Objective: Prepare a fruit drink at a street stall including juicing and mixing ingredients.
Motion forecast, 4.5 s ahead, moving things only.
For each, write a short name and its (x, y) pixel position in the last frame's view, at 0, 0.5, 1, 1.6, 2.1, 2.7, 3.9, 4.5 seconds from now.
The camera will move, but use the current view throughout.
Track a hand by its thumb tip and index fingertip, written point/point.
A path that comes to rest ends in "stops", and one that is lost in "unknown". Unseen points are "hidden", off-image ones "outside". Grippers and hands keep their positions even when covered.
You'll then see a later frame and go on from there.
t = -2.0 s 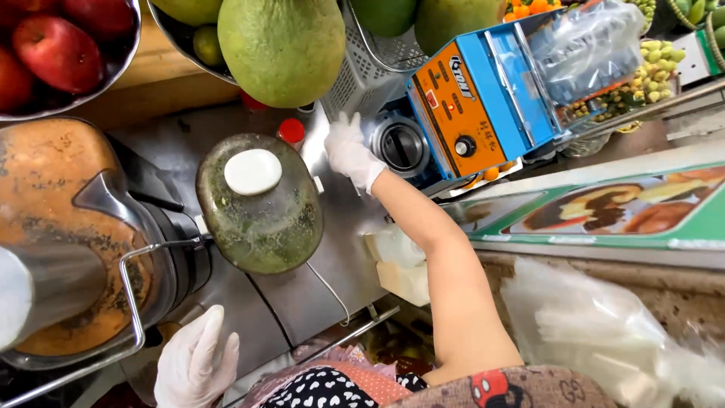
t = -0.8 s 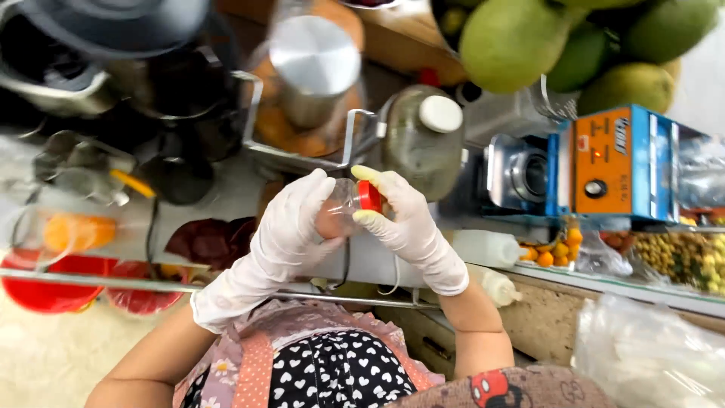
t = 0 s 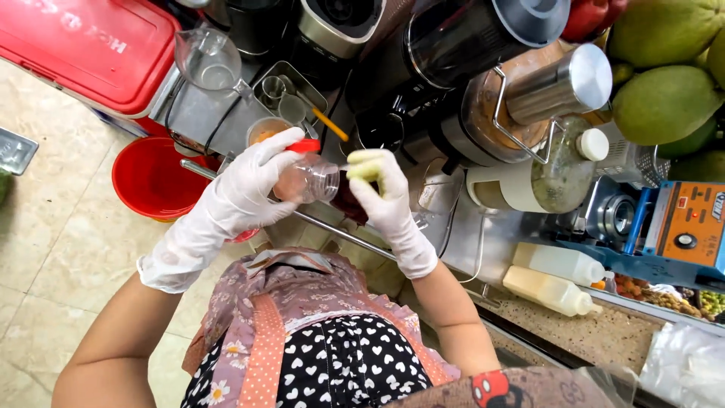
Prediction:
small clear jar of pink powder: (304, 180) (300, 175) (296, 175) (292, 181) (258, 179) (227, 180) (505, 216) (532, 169)
red jar lid: (304, 146) (304, 142) (294, 144) (299, 149) (251, 146) (212, 151) (531, 221) (537, 165)
small clear plastic spoon: (341, 168) (324, 171) (325, 174) (314, 179) (311, 174) (292, 149) hidden hidden
left hand: (299, 203)/(313, 155) (293, 197)/(302, 145) (292, 194)/(299, 146) (290, 200)/(302, 151) (256, 201)/(255, 154) (230, 202)/(217, 159) (498, 240)/(508, 207) (526, 266)/(538, 235)
right hand: (351, 178)/(348, 168) (331, 172)/(335, 165) (336, 180)/(336, 168) (324, 186)/(320, 181) (334, 171)/(330, 169) (307, 155)/(308, 145) (530, 229)/(535, 201) (536, 166)/(541, 164)

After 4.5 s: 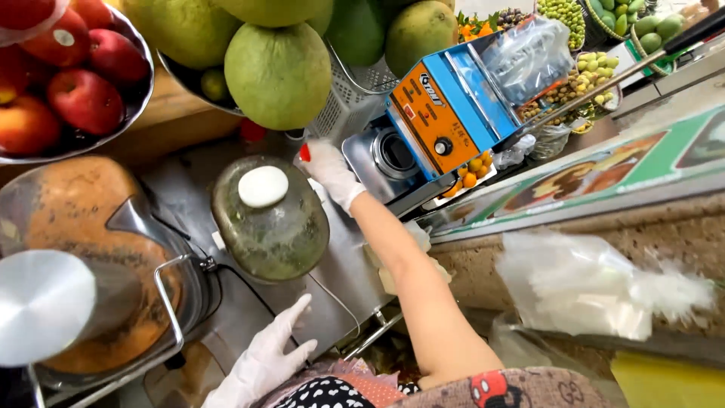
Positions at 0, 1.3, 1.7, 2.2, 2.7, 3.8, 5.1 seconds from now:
squeeze bottle of clear syrup: (415, 236) (327, 342) outside outside outside outside outside
steel measuring jigger: (24, 323) (24, 323) (24, 323) (38, 330) (26, 297) (62, 370) (76, 351)
left hand: (312, 347)/(306, 291) (317, 364)/(305, 299) outside outside outside outside outside
right hand: (300, 159)/(307, 146) (340, 363)/(338, 355) outside outside outside outside outside

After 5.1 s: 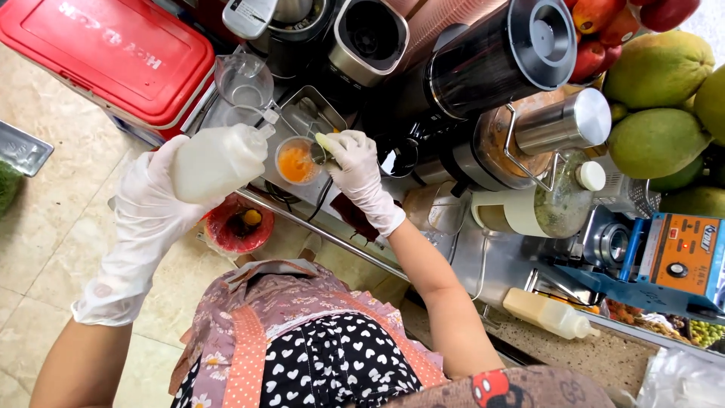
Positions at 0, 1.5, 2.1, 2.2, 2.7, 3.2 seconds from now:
squeeze bottle of clear syrup: (217, 163) (177, 133) (247, 154) (246, 156) (210, 171) (200, 174)
steel measuring jigger: (321, 153) (311, 164) (318, 156) (323, 154) (356, 129) (360, 118)
left hand: (232, 188)/(198, 144) (205, 145)/(232, 111) (240, 172)/(231, 131) (258, 183)/(241, 138) (229, 202)/(194, 153) (219, 207)/(179, 158)
right hand: (328, 162)/(320, 136) (301, 176)/(307, 148) (310, 170)/(316, 141) (322, 165)/(324, 136) (337, 151)/(318, 141) (345, 128)/(357, 100)

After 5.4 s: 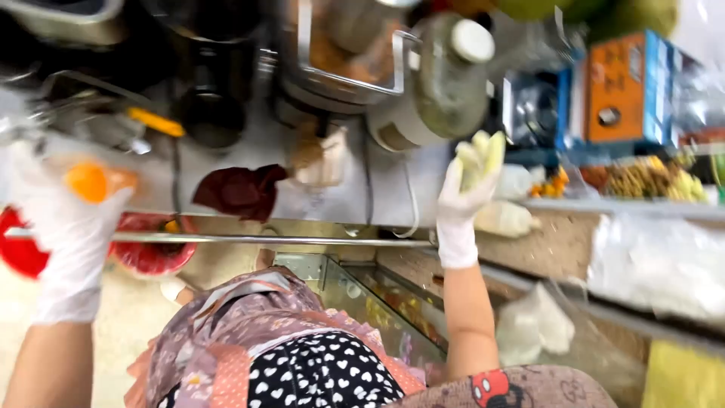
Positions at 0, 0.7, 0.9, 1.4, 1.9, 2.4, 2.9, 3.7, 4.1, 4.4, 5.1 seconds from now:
plastic cup of orange juice: (86, 181) outside outside outside outside outside outside outside outside outside outside
white ice scoop: hidden hidden hidden outside outside hidden hidden hidden (68, 191) (27, 187) (25, 147)
left hand: (124, 191)/(17, 152) outside outside outside outside outside outside outside outside outside outside
right hand: (457, 163)/(499, 139) (12, 213)/(14, 219) (21, 164)/(15, 161) outside outside outside outside outside (24, 163)/(36, 163) outside/(7, 178) outside/(2, 142)

